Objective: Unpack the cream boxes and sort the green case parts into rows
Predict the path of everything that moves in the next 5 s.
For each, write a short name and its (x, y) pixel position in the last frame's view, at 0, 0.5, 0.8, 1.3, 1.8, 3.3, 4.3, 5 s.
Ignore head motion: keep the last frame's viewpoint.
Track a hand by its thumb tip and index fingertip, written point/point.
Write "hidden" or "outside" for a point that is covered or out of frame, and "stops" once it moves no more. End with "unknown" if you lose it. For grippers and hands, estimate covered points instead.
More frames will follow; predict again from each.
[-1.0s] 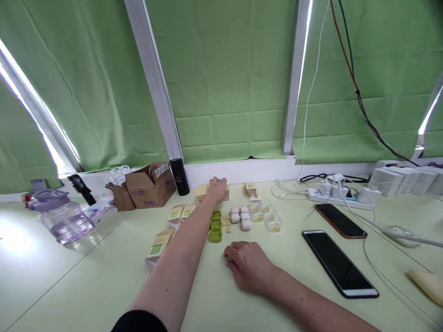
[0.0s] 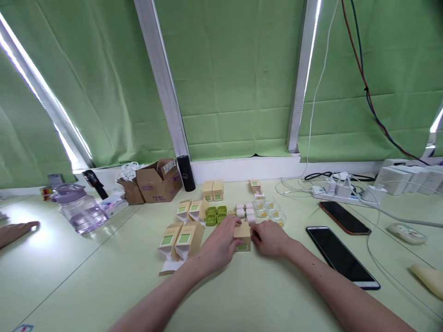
cream cardboard box with green label: (242, 236) (241, 236) (241, 236) (241, 236) (240, 236) (239, 226) stops
left hand: (239, 242)/(243, 229) (221, 235)/(235, 218) (228, 234)/(235, 225) (227, 235)/(232, 234) (228, 237)/(230, 238) (237, 234)/(236, 225) (237, 235)/(242, 225) (235, 238)/(240, 223)
right hand: (255, 237)/(258, 241) (256, 242)/(258, 243) (256, 243)/(255, 244) (255, 240)/(255, 246) (255, 232)/(252, 237) (250, 238)/(249, 222) (251, 237)/(246, 219) (257, 227)/(250, 214)

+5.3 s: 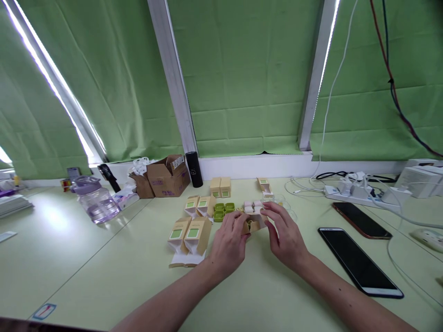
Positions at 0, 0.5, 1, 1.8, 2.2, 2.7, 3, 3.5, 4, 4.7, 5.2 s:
cream cardboard box with green label: (253, 222) (252, 223) (249, 221) (247, 224) (247, 224) (247, 221) (246, 222) (236, 215) (235, 213) stops
green case lid: (249, 225) (248, 224) (248, 223) (252, 223) (253, 223) (265, 219) (263, 238) (268, 228) (266, 239) (258, 226) (259, 229)
clear case base with yellow dot: hidden hidden hidden hidden hidden (257, 217) (263, 249) (259, 219) (255, 235) (258, 239) (260, 241)
left hand: (243, 235)/(250, 218) (244, 236)/(247, 210) (243, 232)/(244, 209) (247, 235)/(251, 214) (246, 233)/(251, 212) (242, 230)/(247, 209) (242, 230)/(253, 213) (232, 221)/(241, 203) (233, 221)/(236, 200) (232, 216)/(227, 197) (234, 215)/(227, 197)
right hand: (270, 223)/(259, 212) (276, 224)/(260, 213) (266, 224)/(257, 217) (258, 227)/(257, 226) (259, 221)/(261, 226) (272, 212)/(270, 217) (260, 224)/(264, 230) (263, 217)/(266, 224) (266, 238)/(264, 243) (259, 217)/(257, 222) (258, 221)/(257, 226)

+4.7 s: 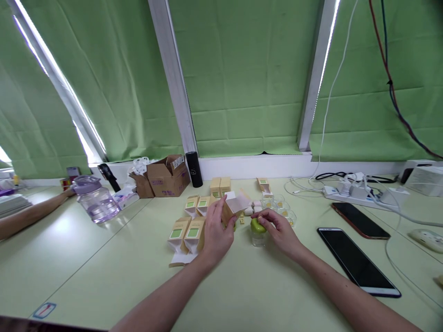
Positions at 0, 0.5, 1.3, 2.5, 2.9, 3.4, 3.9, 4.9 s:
cream cardboard box with green label: (232, 208) (234, 210) (237, 212) (254, 213) stops
left hand: (232, 216)/(227, 197) (234, 214)/(227, 197) (236, 213)/(230, 197) (238, 214)/(238, 204) (252, 228)/(248, 207) stops
right hand: (259, 217)/(256, 222) (258, 221)/(257, 226) (259, 223)/(257, 227) (261, 219)/(258, 216) (261, 215)/(260, 211) (259, 217)/(257, 212) stops

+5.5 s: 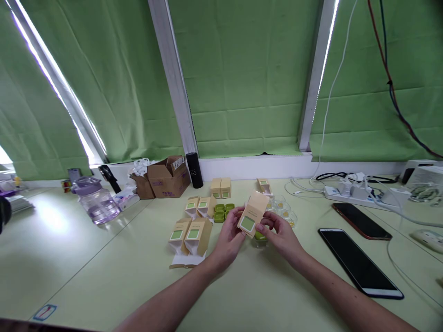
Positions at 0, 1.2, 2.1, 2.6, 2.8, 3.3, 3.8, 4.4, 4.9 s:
cream cardboard box with green label: (253, 215) (254, 213) (257, 217) (258, 219) (258, 219) (257, 219) (255, 220) (244, 190) (244, 182)
left hand: (252, 229)/(246, 210) (247, 223)/(246, 214) (247, 222)/(251, 227) (248, 226)/(253, 226) (249, 223)/(254, 225) (247, 222)/(245, 227) (230, 219)/(241, 215) (227, 201)/(228, 198) (240, 178)/(240, 186)
right hand: (255, 225)/(255, 217) (258, 222)/(253, 215) (263, 217)/(257, 214) (263, 217)/(258, 215) (264, 218)/(258, 215) (262, 219)/(257, 215) (265, 228)/(264, 211) (264, 218)/(264, 215) (264, 217)/(265, 215)

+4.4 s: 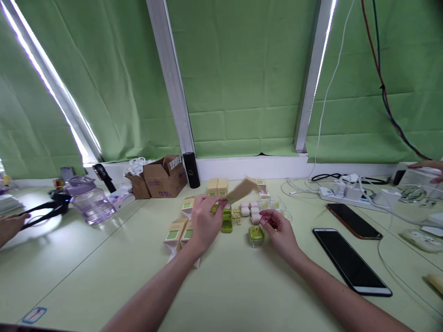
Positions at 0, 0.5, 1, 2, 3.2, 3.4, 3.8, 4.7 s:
cream cardboard box with green label: (240, 191) (241, 183) hidden hidden (251, 188) stops
green case lid: (256, 233) (256, 233) (256, 233) (256, 233) (252, 223) (250, 221) (252, 224) (234, 210)
clear case base with yellow dot: (256, 243) (256, 243) (256, 243) (256, 243) (254, 233) (254, 232) (254, 235) (251, 228)
left hand: (224, 202)/(225, 199) (237, 178)/(237, 187) unknown
right hand: (259, 219)/(260, 216) (260, 217)/(261, 215) (262, 216)/(261, 214) (262, 217)/(261, 214) (260, 217)/(256, 219) (260, 217)/(252, 224) (258, 219)/(252, 223) (255, 228)/(251, 215)

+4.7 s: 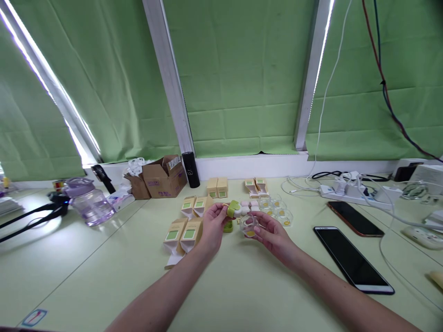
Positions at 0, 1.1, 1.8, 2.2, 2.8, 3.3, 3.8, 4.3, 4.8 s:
green case lid: (233, 209) (230, 211) (230, 213) (232, 215) (241, 224) (244, 224) (253, 218) (254, 218) (250, 220)
clear case base with yellow dot: (250, 228) (270, 212) (275, 220) (275, 221) hidden hidden hidden hidden hidden
white case insert: (242, 211) (236, 212) (237, 213) (237, 215) (247, 225) (252, 223) (260, 217) (261, 217) (257, 219)
left hand: (230, 206)/(227, 208) (229, 210)/(226, 211) (231, 210)/(229, 213) (233, 214)/(231, 215) (241, 224)/(243, 227) (242, 216)/(241, 228) (237, 213)/(234, 223) (238, 212)/(234, 216) (247, 219)/(243, 214)
right hand: (255, 227)/(250, 214) (275, 210)/(274, 213) (281, 219)/(276, 222) (278, 216)/(271, 208) (259, 229)/(247, 220) (258, 229)/(249, 218) (260, 218)/(256, 217) (261, 217)/(258, 217) (254, 224)/(256, 215)

